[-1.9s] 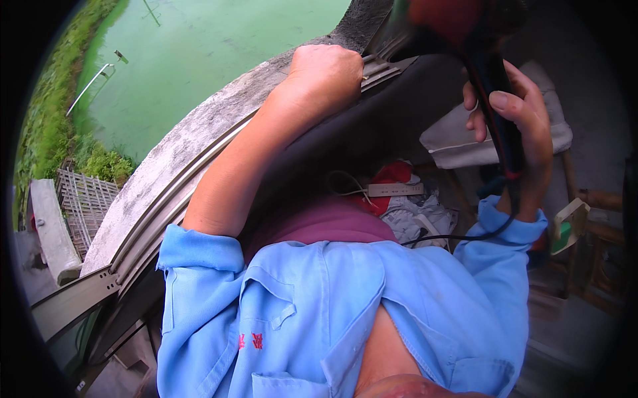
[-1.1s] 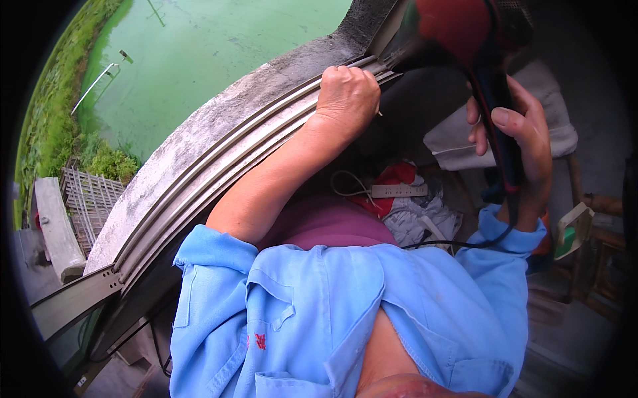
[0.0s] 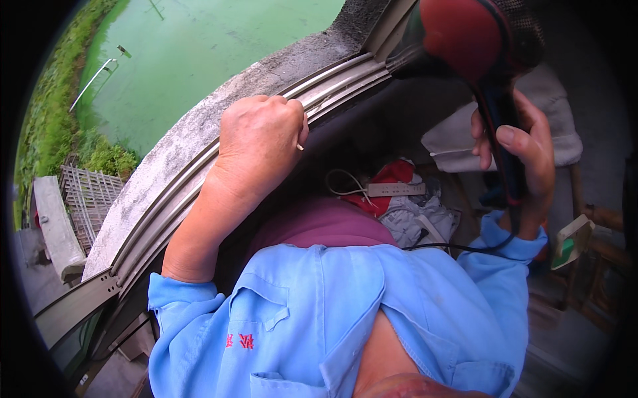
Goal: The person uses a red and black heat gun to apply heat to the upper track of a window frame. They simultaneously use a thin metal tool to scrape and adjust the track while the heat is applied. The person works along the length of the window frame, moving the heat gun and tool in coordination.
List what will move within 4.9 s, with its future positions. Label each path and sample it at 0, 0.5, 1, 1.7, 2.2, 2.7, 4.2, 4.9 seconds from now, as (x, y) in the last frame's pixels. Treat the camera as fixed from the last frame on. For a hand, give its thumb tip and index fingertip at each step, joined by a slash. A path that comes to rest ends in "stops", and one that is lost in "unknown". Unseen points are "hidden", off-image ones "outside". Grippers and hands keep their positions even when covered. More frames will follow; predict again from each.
red and black hair dryer (heat gun): (477, 58) (453, 49) (480, 45) (484, 53) (482, 50) (491, 48) (500, 49) (498, 45)
thin stick-like scraping tool: (300, 146) (311, 147) (232, 183) (335, 110) (373, 106) (385, 113) (387, 95) (372, 71)
left hand: (300, 122)/(288, 129) (300, 126)/(295, 130) (246, 147)/(228, 163) (350, 80)/(329, 84) (350, 90)/(346, 90) (367, 87)/(363, 87) (364, 86)/(359, 87) (361, 91)/(358, 94)
right hand: (507, 131)/(477, 97) (492, 121)/(456, 85) (515, 116)/(482, 92) (516, 135)/(482, 98) (515, 125)/(480, 87) (521, 134)/(484, 91) (531, 132)/(493, 89) (528, 128)/(490, 86)

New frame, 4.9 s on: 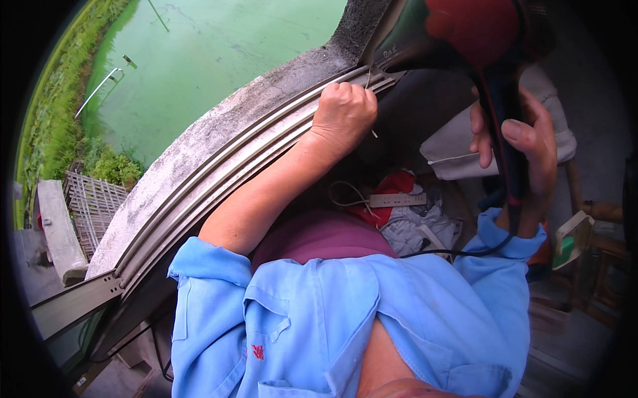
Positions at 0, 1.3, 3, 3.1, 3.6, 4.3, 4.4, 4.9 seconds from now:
red and black hair dryer (heat gun): (480, 50) (460, 59) (513, 149) (512, 149) (506, 139) (486, 143) (492, 148) (510, 149)
thin stick-like scraping tool: (369, 84) (269, 155) (330, 87) (330, 87) (302, 110) (324, 85) (307, 85) (314, 97)
left hand: (359, 103)/(356, 106) (274, 125)/(264, 136) (337, 86)/(320, 89) (338, 85)/(322, 88) (315, 104)/(295, 111) (344, 79)/(326, 84) (333, 81)/(310, 89) (335, 99)/(313, 102)
right hand: (513, 126)/(477, 90) (498, 127)/(457, 92) (512, 209)/(488, 185) (513, 209)/(488, 185) (509, 199)/(484, 170) (488, 200)/(467, 172) (492, 206)/(473, 175) (505, 214)/(484, 179)

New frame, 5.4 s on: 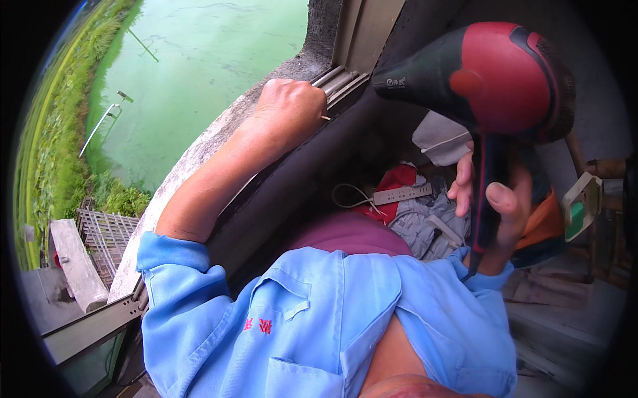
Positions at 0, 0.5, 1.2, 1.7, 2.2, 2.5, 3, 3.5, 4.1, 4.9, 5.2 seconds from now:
red and black hair dryer (heat gun): (493, 107) (486, 95) (470, 77) (475, 83) (456, 75) (442, 73) (472, 90) (449, 78) (391, 32) (395, 14) (394, 13)
thin stick-like scraping tool: (325, 117) (321, 61) (317, 111) (335, 75) (249, 99) (311, 91) (289, 71) (257, 104) (324, 55) (287, 54) (281, 51)
left hand: (312, 114)/(316, 115) (319, 67)/(297, 79) (326, 99)/(307, 108) (334, 85)/(320, 93) (258, 89)/(242, 109) (318, 87)/(306, 93) (293, 67)/(272, 82) (272, 97)/(253, 106) (317, 60)/(307, 61) (287, 77)/(269, 82) (298, 53)/(286, 63)
right hand: (497, 189)/(472, 154) (496, 174)/(469, 144) (482, 154)/(458, 128) (486, 166)/(460, 133) (468, 151)/(445, 130) (453, 143)/(434, 124) (471, 172)/(452, 141) (461, 156)/(438, 132) (422, 98)/(400, 76) (415, 70)/(402, 57) (409, 63)/(401, 53)

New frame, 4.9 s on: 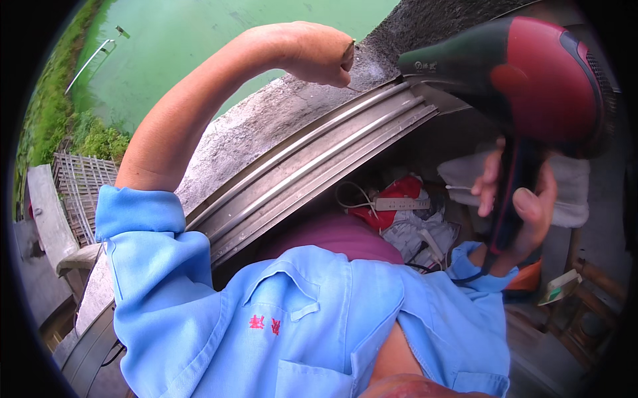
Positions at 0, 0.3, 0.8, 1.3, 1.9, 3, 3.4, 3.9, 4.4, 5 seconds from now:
red and black hair dryer (heat gun): (528, 104) (527, 102) (504, 135) (506, 169) (513, 183) (538, 167) (544, 171) (534, 139) (513, 128) (523, 138)
thin stick-like scraping tool: (354, 46) (352, 43) (272, 132) (198, 249) (285, 147) (379, 117) (208, 208) (175, 271) (179, 271) (242, 224)
left hand: (344, 74)/(319, 73) (375, 56)/(352, 59) (282, 133)/(249, 137) (200, 247)/(184, 262) (307, 133)/(280, 140) (370, 115)/(360, 113) (211, 205)/(184, 226) (175, 273)/(158, 291) (179, 270)/(161, 283) (248, 219)/(233, 236)
right hand: (525, 194)/(501, 137) (526, 187)/(501, 132) (505, 217)/(475, 155) (504, 238)/(474, 188) (503, 253)/(475, 215) (527, 225)/(503, 183) (539, 228)/(514, 186) (540, 224)/(515, 174) (526, 213)/(500, 163) (540, 206)/(512, 170)

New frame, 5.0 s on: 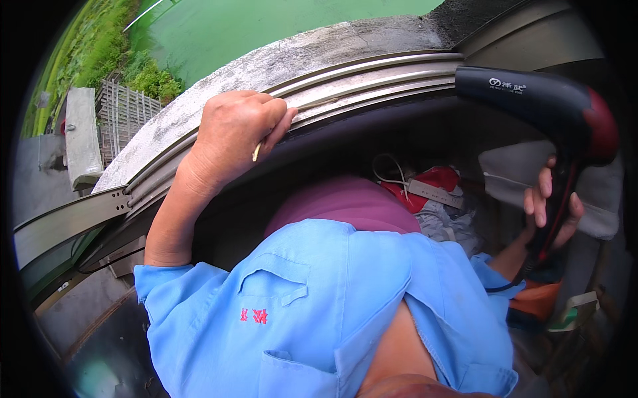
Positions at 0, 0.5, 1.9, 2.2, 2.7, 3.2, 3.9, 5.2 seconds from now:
red and black hair dryer (heat gun): (563, 121) (571, 122) (587, 145) (571, 112) (590, 123) (595, 119) (593, 143) (596, 160)
thin stick-like scraping tool: (279, 121) (440, 117) (244, 132) (346, 115) (394, 85) (380, 93) (360, 98) (465, 95)
left hand: (286, 119)/(266, 130) (415, 92)/(412, 92) (249, 129)/(227, 149) (373, 85)/(347, 92) (401, 81)/(370, 87) (395, 83)/(370, 89) (369, 96)/(343, 102) (454, 90)/(440, 89)
right hand: (575, 196)/(551, 154) (575, 197)/(550, 155) (578, 223)/(558, 171) (563, 189)/(547, 145) (580, 207)/(564, 159) (588, 202)/(571, 155) (583, 226)/(568, 170) (580, 241)/(565, 188)

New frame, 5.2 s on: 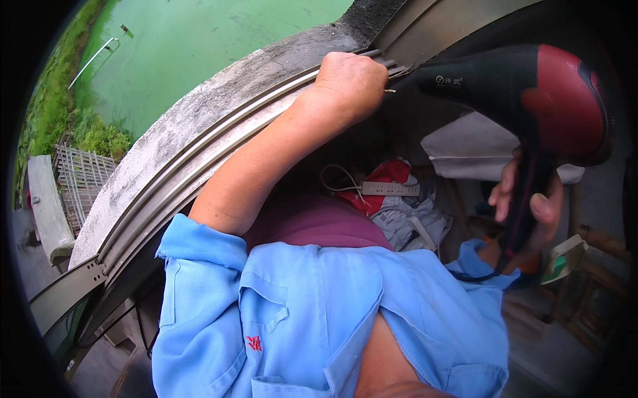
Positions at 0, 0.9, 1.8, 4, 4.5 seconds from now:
red and black hair dryer (heat gun): (538, 114) (408, 94) (408, 58) (415, 47) (442, 56)
thin stick-like scraping tool: (389, 91) (175, 199) (155, 208) (140, 223) (282, 146)
left hand: (376, 89)/(363, 92) (174, 199)/(153, 215) (157, 207)/(142, 223) (139, 223)/(128, 237) (262, 140)/(254, 142)
right hand: (539, 200)/(512, 151) (454, 181)/(400, 133) (461, 142)/(402, 108) (468, 157)/(413, 98) (486, 191)/(435, 113)

